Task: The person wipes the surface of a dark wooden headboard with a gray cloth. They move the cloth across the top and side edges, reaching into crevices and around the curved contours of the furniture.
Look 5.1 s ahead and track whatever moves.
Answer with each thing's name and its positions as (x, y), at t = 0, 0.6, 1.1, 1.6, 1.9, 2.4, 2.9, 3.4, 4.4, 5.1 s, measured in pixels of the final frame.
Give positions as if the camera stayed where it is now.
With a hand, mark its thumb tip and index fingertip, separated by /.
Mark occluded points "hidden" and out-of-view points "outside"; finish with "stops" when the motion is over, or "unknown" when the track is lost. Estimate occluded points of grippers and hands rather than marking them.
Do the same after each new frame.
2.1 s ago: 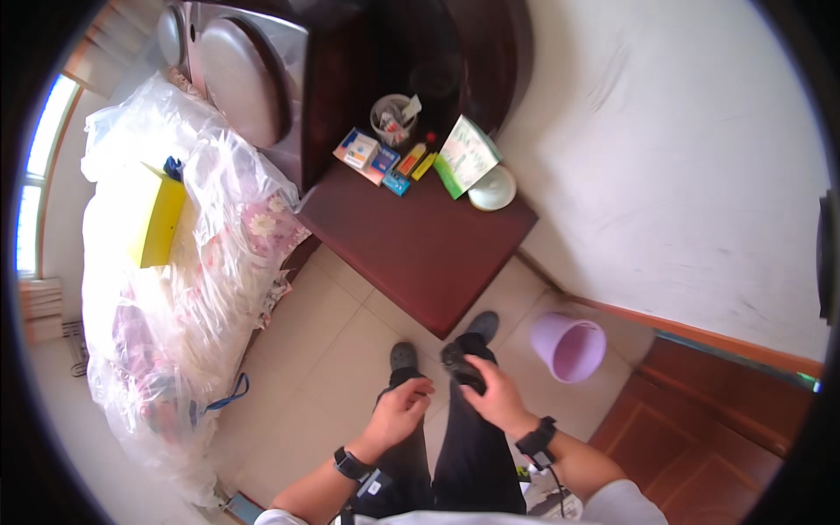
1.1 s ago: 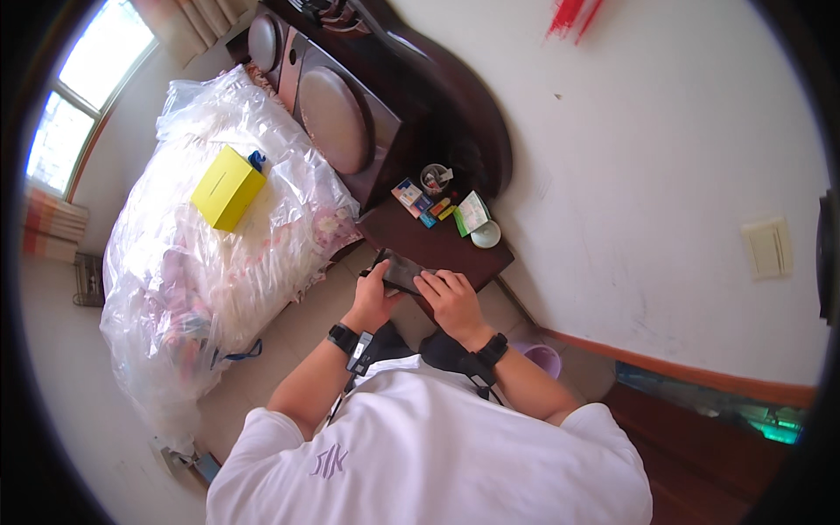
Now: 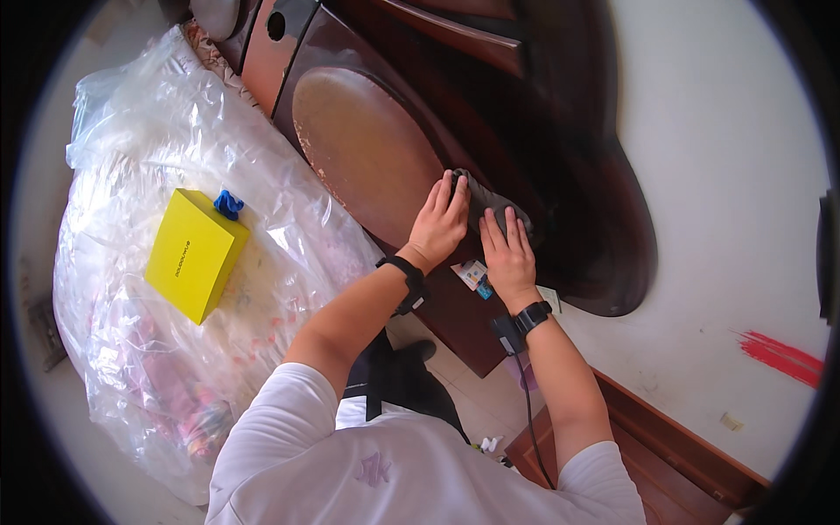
gray cloth: (486, 205) (481, 341) (502, 374) (497, 373) (456, 358) (362, 323) (353, 305) (398, 213) (336, 79) (330, 77)
clear plastic sheet: (184, 269) (197, 303) (196, 304) (159, 281) (128, 150) stops
left hand: (459, 214)/(463, 189) (378, 297)/(378, 272) (332, 266)/(332, 264) (72, 296)/(51, 298) (257, 323)/(258, 298) (342, 331)/(350, 294) (329, 319)/(331, 299) (364, 219)/(380, 203) (317, 90)/(331, 74) (315, 85)/(331, 70)
right hand: (495, 245)/(485, 221) (504, 343)/(495, 329) (522, 389)/(517, 376) (508, 388)/(504, 374) (475, 367)/(468, 353) (383, 333)/(368, 315) (387, 308)/(363, 293) (433, 224)/(417, 205) (348, 91)/(347, 75) (343, 83)/(348, 78)

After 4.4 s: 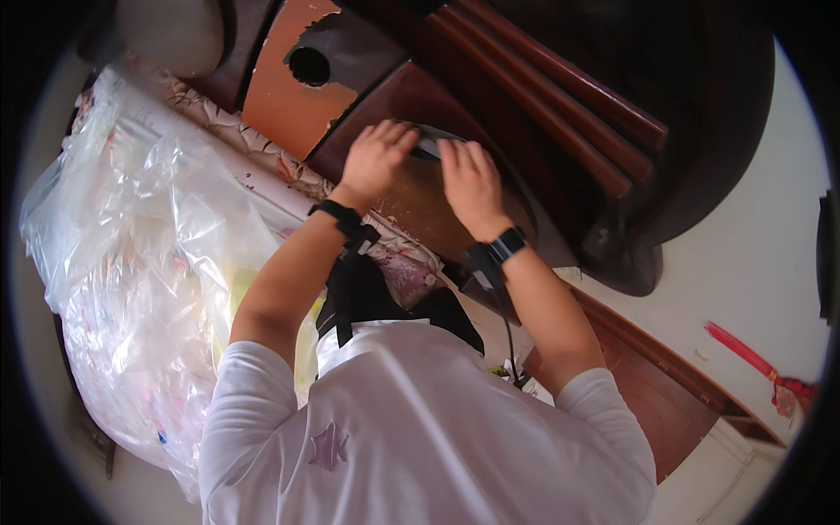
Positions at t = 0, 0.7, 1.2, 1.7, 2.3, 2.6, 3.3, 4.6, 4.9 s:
gray cloth: (428, 143) (414, 136) (522, 213) (524, 223) (514, 199) (489, 171) (443, 148) (413, 101) (410, 102)
left hand: (402, 153)/(414, 132) (393, 144)/(407, 122) (512, 211)/(514, 198) (511, 217)/(519, 209) (496, 194)/(505, 184) (464, 170)/(477, 157) (418, 151)/(428, 133) (394, 125)/(394, 100) (389, 129)/(391, 102)
right hand: (450, 163)/(445, 143) (437, 148)/(440, 139) (528, 226)/(529, 220) (516, 233)/(531, 218) (517, 211)/(523, 194) (501, 186)/(502, 165) (466, 155)/(461, 145) (447, 112)/(425, 101) (441, 110)/(419, 100)

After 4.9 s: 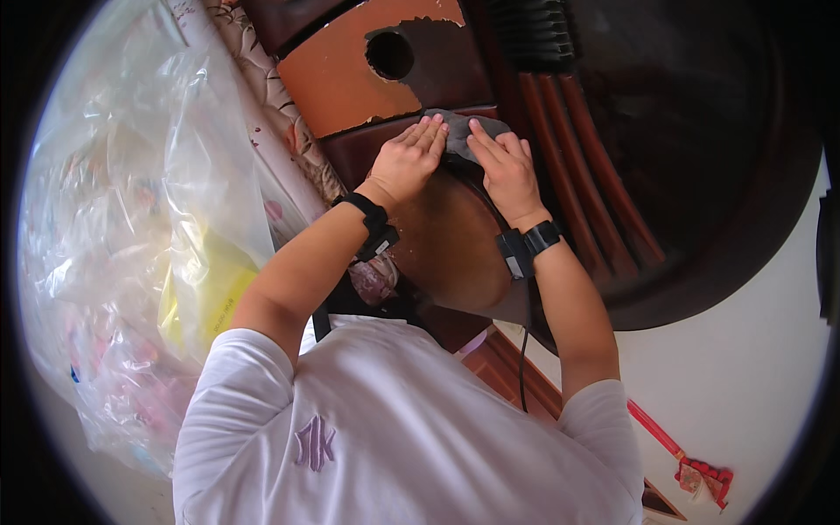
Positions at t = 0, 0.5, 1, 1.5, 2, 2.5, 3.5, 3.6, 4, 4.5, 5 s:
gray cloth: (459, 135) (452, 129) (437, 123) (391, 133) (378, 142) (329, 146) (353, 136) (346, 136) (411, 145) (338, 136) (321, 160)
headboard door panel with worn oval cushion: (449, 230) (449, 230) (449, 230) (449, 230) (439, 227) (433, 239) (416, 243) (417, 247) (410, 236) (416, 251) (432, 240)
left hand: (426, 149)/(440, 125) (419, 148)/(430, 122) (416, 142)/(421, 116) (376, 147)/(377, 133) (351, 176)/(353, 166) (331, 202)/(337, 158) (334, 175)/(342, 136) (335, 180)/(344, 138) (395, 221)/(410, 173) (326, 169)/(330, 135) (337, 192)/(327, 165)
right hand: (485, 157)/(471, 139) (483, 139)/(476, 122) (457, 126)/(451, 118) (409, 135)/(403, 124) (492, 152)/(523, 124) (468, 199)/(493, 181) (426, 256)/(438, 231) (423, 258)/(436, 233) (429, 254)/(442, 227) (423, 264)/(437, 237) (469, 217)/(496, 181)

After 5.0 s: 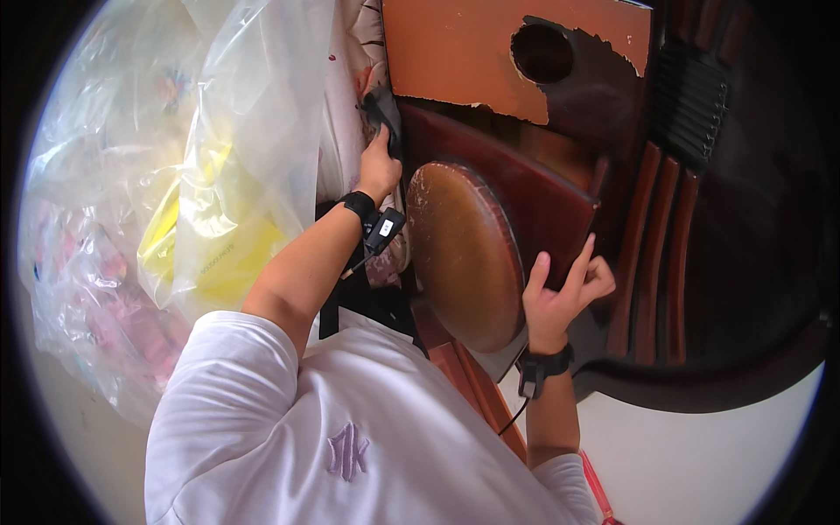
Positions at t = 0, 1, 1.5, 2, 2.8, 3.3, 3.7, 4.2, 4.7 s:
gray cloth: (382, 118) (516, 185) (499, 161) (424, 164) (542, 258) (527, 285) (507, 297) (501, 324) (480, 314)
left hand: (387, 159)/(386, 126) (501, 210)/(530, 198) (475, 158)/(487, 146) (411, 176)/(421, 159) (523, 245)/(549, 236) (524, 266)/(544, 269) (510, 291)/(523, 290) (502, 316)/(511, 318) (471, 313)/(481, 312)
right hand: (541, 255)/(585, 235) (538, 206)/(534, 176) (519, 182)/(514, 149) (445, 163)/(443, 157) (532, 289)/(549, 273) (508, 304)/(526, 295) (485, 304)/(502, 303) (489, 329)/(505, 331) (466, 323)/(481, 317)

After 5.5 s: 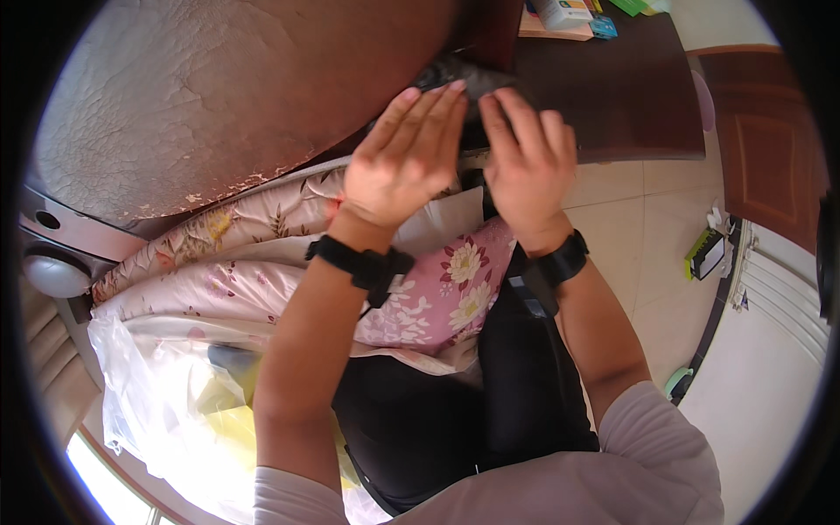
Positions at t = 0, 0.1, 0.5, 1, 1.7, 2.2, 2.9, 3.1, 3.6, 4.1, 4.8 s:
gray cloth: (467, 87) (436, 118) (415, 146) (436, 98) (425, 100) (311, 180) (150, 228) (90, 217) (154, 436) (174, 426) hidden
left hand: (438, 125)/(451, 102) (403, 151)/(415, 125) (374, 175)/(387, 144) (414, 147)/(425, 120) (386, 152)/(401, 126) (278, 216)/(289, 189) (152, 252)/(150, 227) (96, 242)/(93, 215) (166, 456)/(146, 433) (168, 454)/(120, 394) unknown
right hand: (499, 139)/(486, 102) (462, 158)/(451, 127) (471, 162)/(450, 135) (466, 117)/(440, 88) (461, 81)/(437, 68) (336, 169)/(334, 163) (167, 237)/(168, 223) (98, 223)/(102, 212) (166, 449)/(156, 434) (487, 454)/(247, 393) unknown

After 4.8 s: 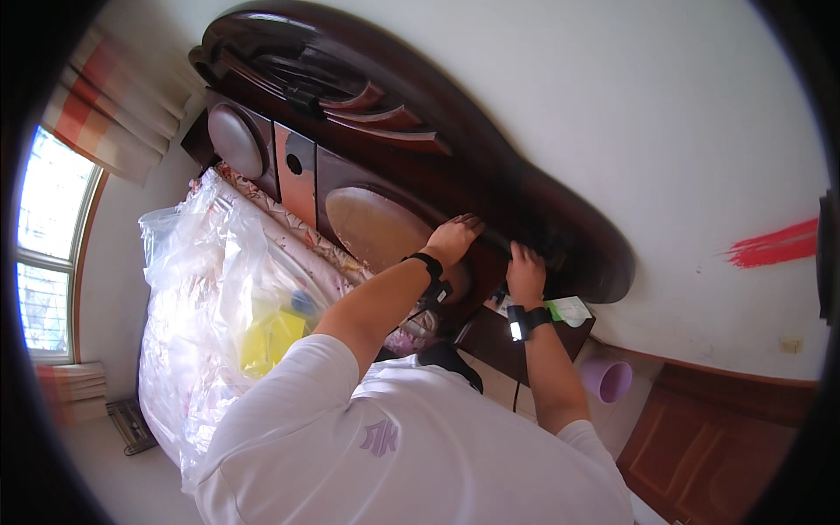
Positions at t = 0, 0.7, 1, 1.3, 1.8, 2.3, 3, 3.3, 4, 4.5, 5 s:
gray cloth: (496, 240) (473, 221) (370, 109) (373, 98) (361, 111) (334, 110) (387, 107) (402, 118) (385, 120) (349, 127) (344, 107)
left hand: (468, 237)/(482, 223) (440, 224)/(454, 206) (355, 136)/(356, 110) (369, 117)/(372, 97) (351, 126)/(357, 106) (324, 116)/(331, 103) (373, 123)/(381, 98) (379, 118)/(386, 89) (378, 114)/(383, 87) (345, 122)/(355, 106) (326, 106)/(336, 84)
right hand: (514, 259)/(513, 245) (493, 239)/(492, 219) (377, 123)/(372, 110) (374, 104)/(373, 89) (369, 114)/(367, 100) (344, 116)/(344, 107) (399, 116)/(398, 101) (424, 147)/(420, 120) (390, 140)/(384, 116) (349, 150)/(345, 130) (358, 140)/(352, 113)

